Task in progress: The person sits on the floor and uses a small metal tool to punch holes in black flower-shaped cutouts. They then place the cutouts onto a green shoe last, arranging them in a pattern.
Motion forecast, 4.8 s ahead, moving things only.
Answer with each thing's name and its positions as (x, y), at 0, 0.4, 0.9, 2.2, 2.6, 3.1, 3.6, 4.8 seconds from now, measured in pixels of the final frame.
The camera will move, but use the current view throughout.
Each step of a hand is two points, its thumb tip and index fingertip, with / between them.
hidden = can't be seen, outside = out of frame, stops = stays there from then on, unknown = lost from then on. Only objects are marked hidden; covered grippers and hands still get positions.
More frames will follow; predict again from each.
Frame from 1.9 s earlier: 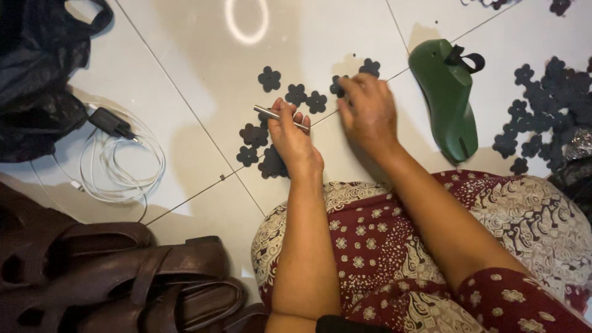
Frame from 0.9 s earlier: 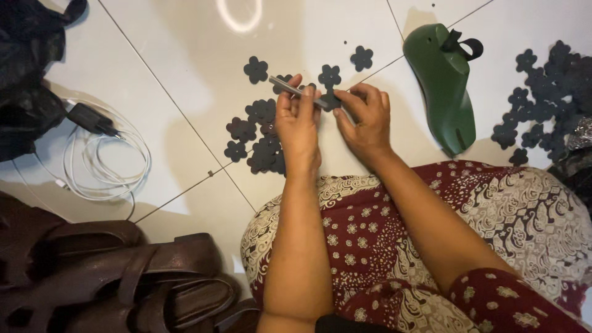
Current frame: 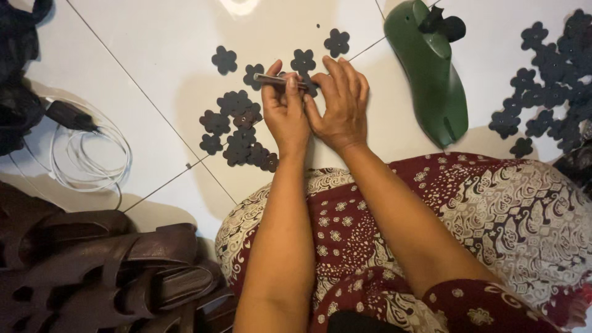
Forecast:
metal punch rod: (280, 81) (280, 81) (283, 80) (277, 62) (285, 64) (290, 61) hidden (228, 62)
green shoe last: (427, 71) (427, 71) (427, 71) (427, 71) (427, 71) (418, 62) (324, 79) (413, 64)
dark flower cutout: (310, 85) (310, 87) (309, 86) (295, 72) stops
left hand: (293, 80)/(280, 64) (292, 79)/(280, 64) (294, 78)/(283, 62) (288, 64)/(283, 48) (292, 68)/(291, 56) (292, 67)/(295, 55) (291, 72)/(284, 51) (254, 75)/(244, 75)
right hand: (308, 97)/(316, 80) (308, 97)/(315, 81) (308, 98)/(315, 80) (309, 96)/(321, 57) (335, 106)/(344, 74) (393, 101)/(448, 50) (337, 132)/(343, 73) (301, 81)/(302, 66)

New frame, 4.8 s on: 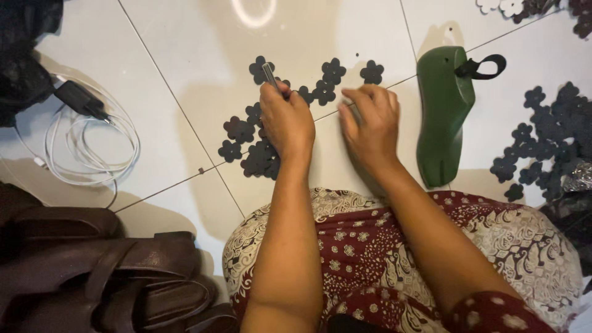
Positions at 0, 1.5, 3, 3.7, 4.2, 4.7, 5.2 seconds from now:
metal punch rod: (271, 78) (285, 78) (286, 77) (306, 83) (316, 90) (316, 89) (284, 81)
green shoe last: (445, 113) (445, 113) (445, 113) (445, 113) (440, 106) (442, 137) (365, 118)
dark flower cutout: (324, 92) (331, 103) (556, 59) stops
black flower cutout: (303, 96) (303, 96) (313, 93) (316, 92) hidden hidden hidden
left hand: (294, 95)/(285, 92) (306, 91)/(293, 91) (302, 80)/(295, 72) (315, 87)/(318, 83) (315, 92)/(323, 89) (315, 92)/(322, 86) (316, 94)/(319, 78)
right hand: (343, 108)/(347, 94) (327, 103)/(336, 87) (317, 103)/(323, 86) (320, 101)/(324, 84) (403, 138)/(468, 109) (373, 187)/(386, 163) (361, 168)/(399, 116)

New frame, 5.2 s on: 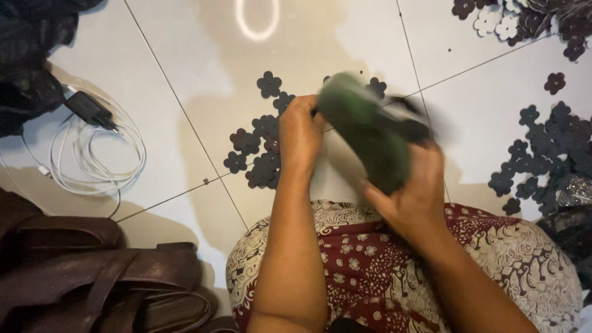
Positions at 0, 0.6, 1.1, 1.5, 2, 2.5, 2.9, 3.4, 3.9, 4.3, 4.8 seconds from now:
metal punch rod: (294, 99) (255, 89) (259, 88) (261, 89) (270, 83) (272, 83) (273, 80) (276, 81) (297, 79) (312, 84) (349, 87)
green shoe last: (372, 137) (437, 122) stops
black flower cutout: hidden (312, 110) (310, 108) (309, 111) (312, 109) (316, 117) (321, 133) (347, 160) stops
black flower cutout: (334, 85) (334, 85) (334, 85) (334, 85) (334, 85) (334, 85) (334, 85) (334, 85) (322, 102) stops
left hand: (324, 112)/(327, 97) (271, 89)/(268, 77) (265, 91)/(265, 80) (267, 94)/(267, 83) (280, 89)/(281, 79) (282, 88)/(283, 79) (285, 88)/(286, 77) (288, 86)/(287, 75) (312, 83)/(309, 70) (326, 91)/(322, 76) (307, 104)/(307, 96)
right hand: (367, 185)/(405, 137) (412, 146)/(484, 125) (312, 111)/(314, 99) (313, 113)/(318, 105) (315, 118)/(318, 97) (315, 122)/(318, 113) (324, 131)/(318, 131) (350, 152)/(345, 143) (320, 115)/(322, 91) (326, 103)/(330, 83) (336, 94)/(340, 86)

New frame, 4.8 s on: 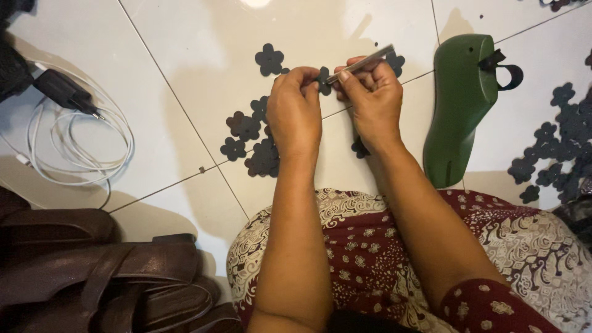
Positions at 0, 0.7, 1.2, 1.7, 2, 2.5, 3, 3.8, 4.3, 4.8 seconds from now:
metal punch rod: (361, 64) (358, 65) (348, 70) (329, 88) (334, 83) (338, 83) (336, 81) (333, 79) (262, 62) (267, 61)
green shoe last: (460, 106) (460, 106) (460, 106) (460, 106) (460, 106) (454, 111) (452, 120) (402, 106) (465, 98) (465, 103)
left hand: (312, 85)/(312, 75) (315, 87)/(313, 77) (315, 87)/(313, 78) (329, 98)/(325, 66) (333, 89)/(338, 64) (340, 85)/(340, 67) (338, 85)/(338, 67) (333, 80)/(334, 63) (268, 52)/(262, 38) (272, 51)/(266, 36)
right hand: (345, 72)/(350, 63) (342, 75)/(348, 66) (333, 82)/(337, 70) (332, 94)/(327, 80) (340, 90)/(338, 82) (431, 130)/(510, 115) (400, 187)/(454, 142) (378, 163)/(434, 119) (434, 118)/(519, 103) (317, 89)/(323, 73)

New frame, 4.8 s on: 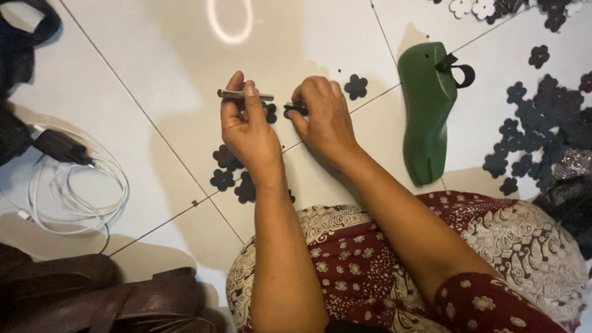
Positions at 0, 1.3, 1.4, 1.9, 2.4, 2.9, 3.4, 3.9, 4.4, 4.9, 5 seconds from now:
metal punch rod: (245, 95) (249, 97) (249, 98) (259, 96) (255, 98) (284, 93) (341, 84) (345, 84) (342, 83) (324, 103) (324, 103)
black flower cutout: (295, 109) (301, 124) (304, 126) (538, 133) hidden hidden hidden hidden hidden hidden hidden
black flower cutout: (355, 87) (355, 87) (355, 87) (355, 87) (354, 87) (310, 100) (312, 100) (310, 100) (310, 101) (307, 102) (299, 101)
left hand: (249, 86)/(242, 74) (253, 88)/(245, 76) (255, 90)/(248, 78) (263, 89)/(253, 78) (259, 91)/(245, 79) (296, 96)/(281, 78) (307, 103)/(304, 85) (302, 115)/(307, 99) (303, 115)/(308, 100) (303, 115)/(306, 94) (312, 114)/(312, 83)
right hand: (294, 113)/(297, 99) (294, 132)/(298, 115) (296, 134)/(299, 112) (510, 137)/(533, 120) (345, 95)/(354, 74) (324, 105)/(325, 88) (326, 97)/(328, 90) (330, 95)/(330, 85) (327, 94)/(327, 86) (317, 106)/(318, 95) (318, 108)/(319, 96)

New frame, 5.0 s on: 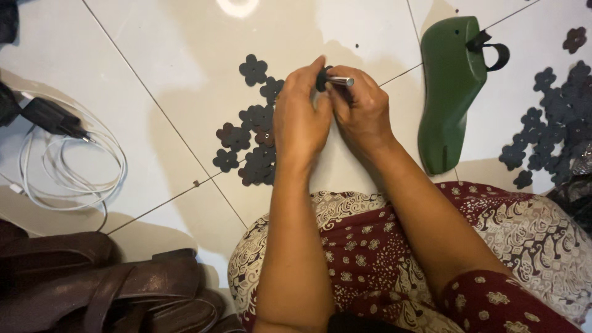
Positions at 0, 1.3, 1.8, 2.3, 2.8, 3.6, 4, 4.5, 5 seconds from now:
metal punch rod: (339, 80) (347, 81) (347, 79) (343, 75) (280, 62) (210, 75) (209, 77) (200, 80) (156, 108)
green shoe last: (451, 91) (502, 131) (418, 114) (400, 102) (418, 96) (419, 101) stops
black flower cutout: (325, 79) (325, 79) (325, 79) (325, 79) (325, 79) (328, 94) (504, 74) hidden hidden
left hand: (326, 91)/(328, 57) (348, 85)/(352, 64) (346, 85)/(347, 64) (340, 79)/(343, 59) (274, 52)/(266, 36) (217, 68)/(204, 53) (215, 68)/(204, 55) (206, 72)/(192, 59) (146, 108)/(125, 93)
right hand: (332, 86)/(334, 72) (398, 177)/(413, 161) (383, 163)/(416, 129) (379, 151)/(428, 107) (398, 116)/(443, 86) (331, 99)/(347, 81) (454, 91)/(466, 76) (273, 91)/(272, 78) (266, 77)/(269, 71)

